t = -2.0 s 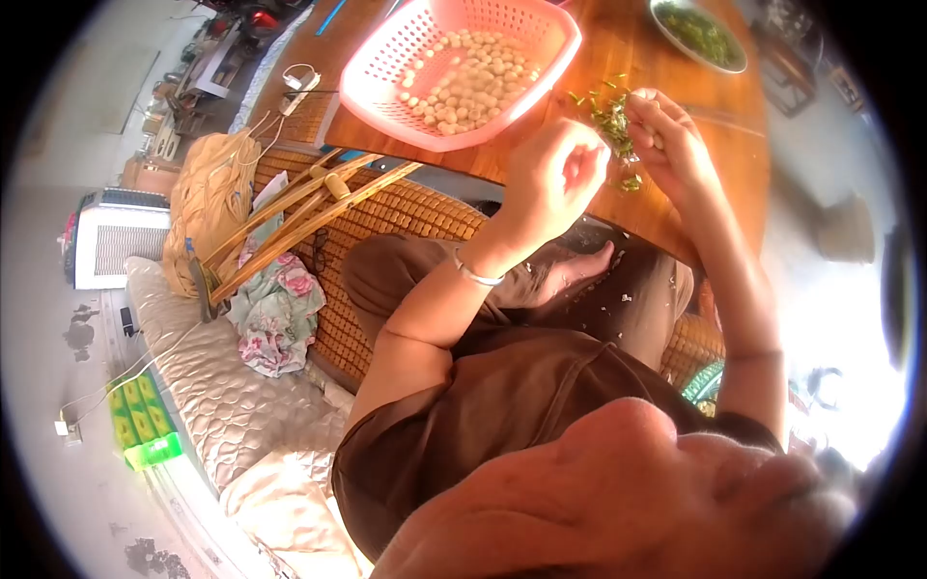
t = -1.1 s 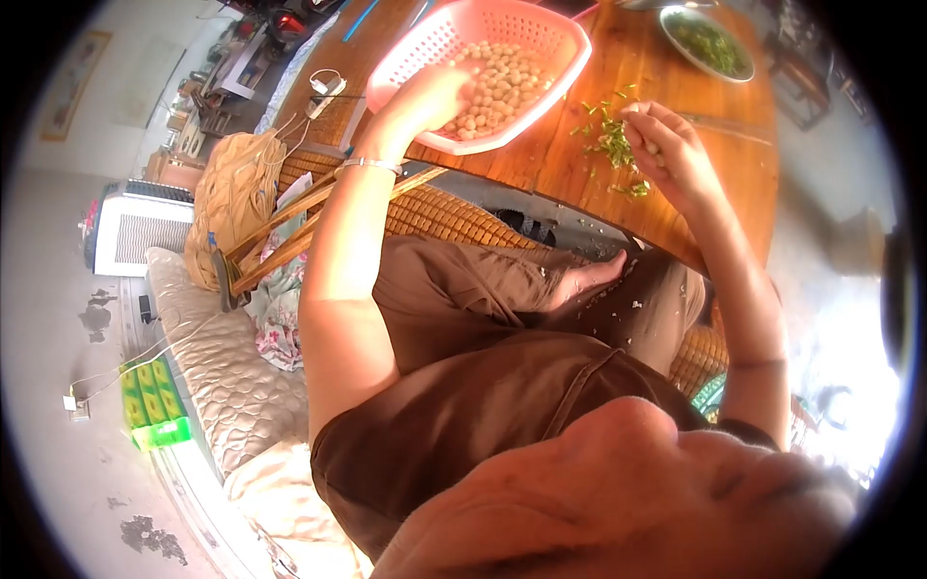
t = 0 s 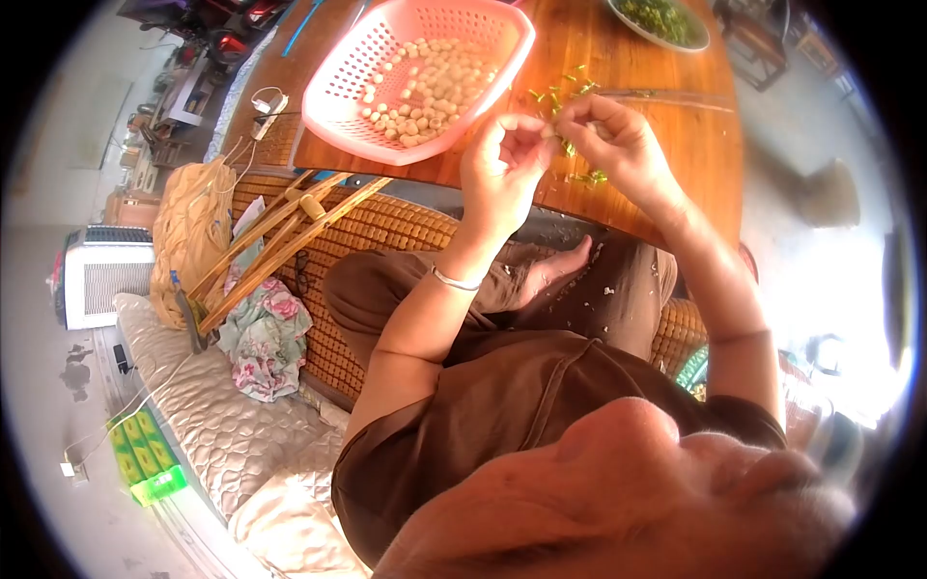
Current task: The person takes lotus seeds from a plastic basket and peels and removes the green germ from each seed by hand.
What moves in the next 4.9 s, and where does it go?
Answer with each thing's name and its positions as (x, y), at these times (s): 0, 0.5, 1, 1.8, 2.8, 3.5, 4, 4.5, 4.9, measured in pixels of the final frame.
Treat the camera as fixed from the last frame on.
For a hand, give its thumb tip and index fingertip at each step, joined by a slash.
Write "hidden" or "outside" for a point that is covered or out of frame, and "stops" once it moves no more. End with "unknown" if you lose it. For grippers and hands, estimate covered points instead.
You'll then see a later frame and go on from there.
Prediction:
left hand: (556, 141)/(544, 130) (553, 138)/(541, 127) (553, 135)/(544, 125) (555, 135)/(550, 119) (557, 137)/(549, 123) (554, 134)/(551, 121) (549, 129)/(546, 118) stops

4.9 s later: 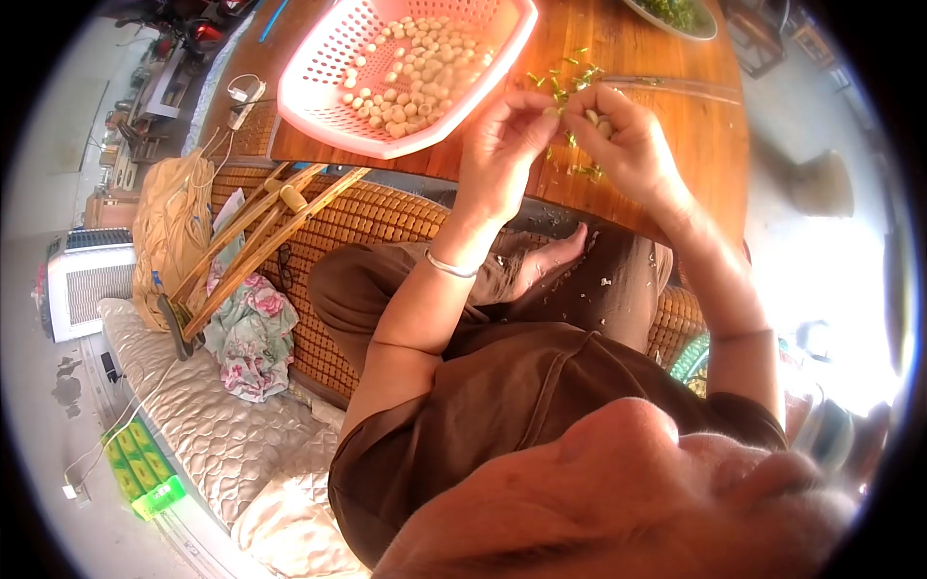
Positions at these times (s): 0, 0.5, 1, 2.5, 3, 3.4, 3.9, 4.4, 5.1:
handful of pale lotus seeds: (600, 123) (603, 119) (606, 114) (602, 129) (601, 135) (605, 132) (607, 137) (609, 142) (605, 145)
left hand: (552, 119)/(551, 103) (538, 112)/(540, 96) (545, 118)/(544, 99) (559, 128)/(558, 122) (555, 130)/(551, 127) (546, 130)/(545, 126) (535, 121)/(540, 115) (556, 122)/(557, 116) (562, 124)/(556, 116)
right hand: (572, 122)/(575, 119) (572, 115)/(579, 112) (579, 112)/(581, 104) (574, 125)/(580, 118) (572, 133)/(575, 128) (572, 131)/(573, 130) (578, 113)/(576, 121) (587, 97)/(582, 111) (584, 101)/(582, 117)

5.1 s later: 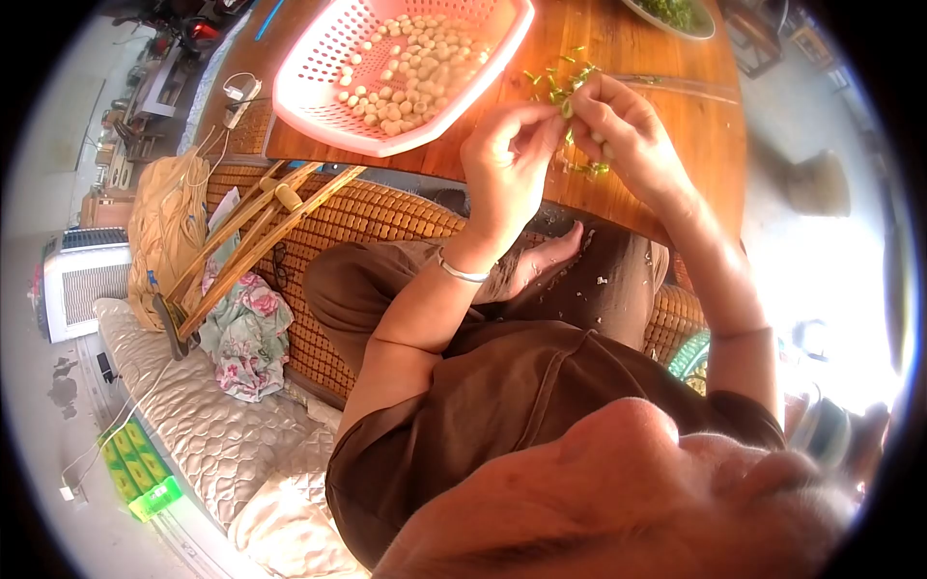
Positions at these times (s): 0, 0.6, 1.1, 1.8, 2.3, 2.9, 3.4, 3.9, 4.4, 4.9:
handful of pale lotus seeds: (603, 143) (599, 147) (598, 143) (625, 116) (631, 117) (636, 116) (630, 118) (626, 124) (624, 134) (620, 125)
pale lotus seed: hidden hidden hidden hidden hidden hidden hidden hidden (405, 28) (567, 108)
left hand: (559, 122)/(553, 114) (549, 119)/(547, 117) (545, 100)/(551, 109) (544, 105)/(550, 101) (555, 108)/(563, 98) (553, 114)/(560, 98) (367, 88)/(368, 79) (388, 71)/(380, 63) (409, 36)/(410, 34) (558, 113)/(557, 104)
right hand: (582, 99)/(580, 115) (578, 106)/(574, 119) (576, 105)/(560, 104) (616, 72)/(607, 89) (620, 71)/(613, 85) (624, 72)/(614, 78) (618, 73)/(608, 78) (609, 77)/(590, 80) (600, 85)/(584, 92) (593, 95)/(583, 101)

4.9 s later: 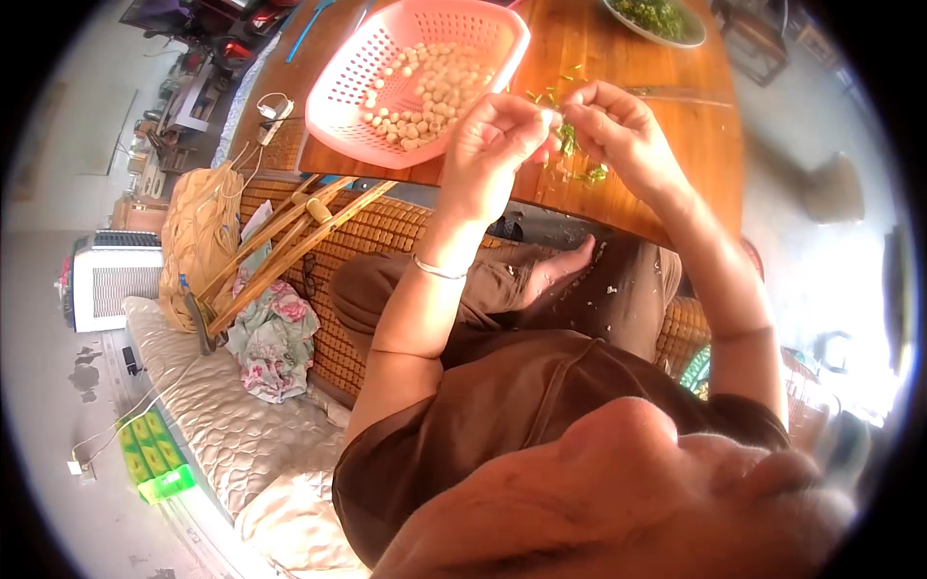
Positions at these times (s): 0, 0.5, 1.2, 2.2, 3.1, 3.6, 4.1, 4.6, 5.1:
handful of pale lotus seeds: (605, 131) (600, 122) (594, 124) (595, 120) (586, 130) (586, 128) (588, 130) (586, 131) (591, 126)
left hand: (541, 124)/(542, 116) (557, 133)/(542, 120) (556, 136)/(539, 130) (548, 136)/(546, 123) (545, 135)/(544, 120) (546, 136)/(537, 117) (549, 140)/(543, 123) (546, 134)/(537, 124) (543, 132)/(540, 120)
right hand: (575, 106)/(568, 112) (562, 122)/(559, 122) (558, 123)/(559, 131) (566, 117)/(560, 117) (564, 128)/(566, 122) (560, 125)/(556, 117) (562, 131)/(568, 122) (558, 129)/(563, 124) (569, 122)/(570, 116)

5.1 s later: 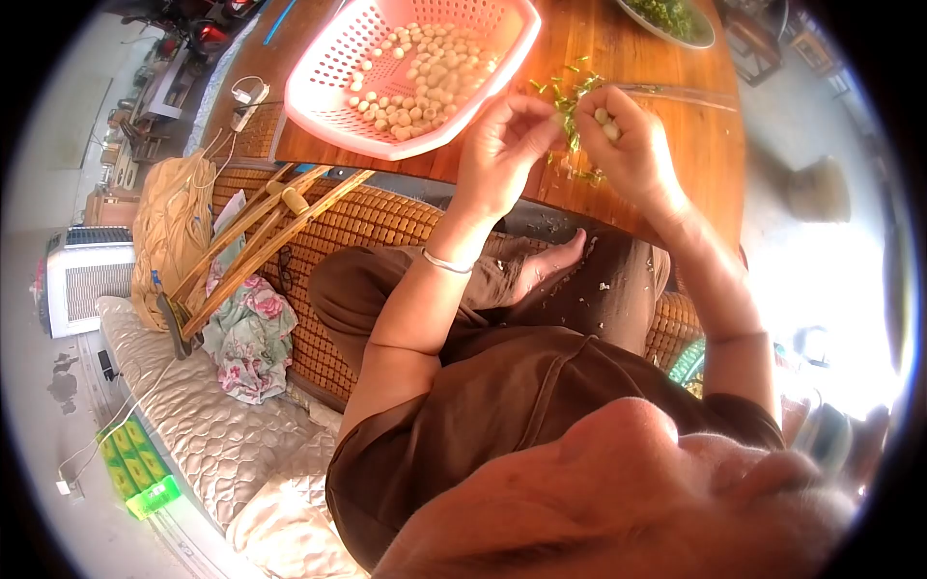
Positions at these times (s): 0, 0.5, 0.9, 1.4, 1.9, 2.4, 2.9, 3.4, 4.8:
handful of pale lotus seeds: (607, 124) (614, 110) (608, 117) (610, 123) (599, 125) (593, 134) (591, 139) (596, 137) (599, 118)
pale lotus seed: (558, 117) (556, 116) (557, 117) (556, 115) (557, 117) (562, 131) (562, 134) (563, 136) (563, 116)
left hand: (556, 127)/(552, 114) (547, 123)/(545, 110) (556, 128)/(547, 113) (555, 125)/(551, 111) (558, 129)/(556, 113) (560, 137)/(558, 127) (559, 138)/(559, 131) (560, 143)/(557, 137) (560, 129)/(554, 118)
right hand: (583, 118)/(585, 112) (592, 103)/(594, 100) (580, 112)/(579, 107) (573, 115)/(563, 104) (567, 123)/(563, 108) (569, 133)/(574, 120) (573, 136)/(577, 123) (574, 136)/(576, 125) (572, 116)/(564, 111)

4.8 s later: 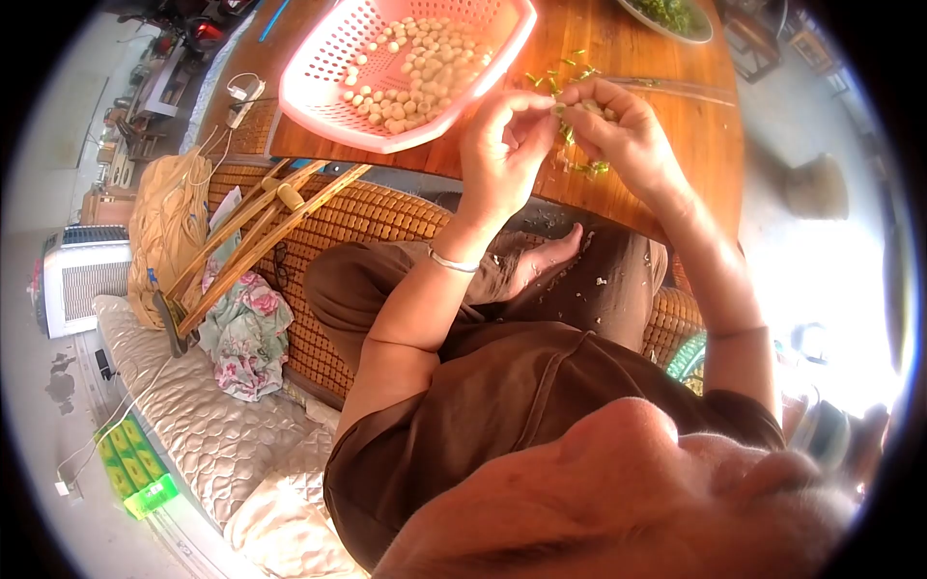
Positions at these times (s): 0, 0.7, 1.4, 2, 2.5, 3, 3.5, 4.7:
handful of pale lotus seeds: (595, 110) (599, 109) (599, 112) (597, 117) (618, 126) (625, 120) (612, 142) (616, 122)
left hand: (555, 122)/(550, 110) (553, 118)/(548, 113) (555, 124)/(548, 115) (553, 119)/(549, 110) (545, 117)/(544, 111) (552, 134)/(553, 128) (368, 40)/(368, 38) (550, 130)/(548, 116)
right hand: (568, 108)/(560, 104) (574, 105)/(564, 106) (572, 110)/(562, 109) (568, 116)/(561, 107) (595, 92)/(582, 95) (612, 78)/(597, 82) (585, 101)/(579, 110) (579, 121)/(572, 118)

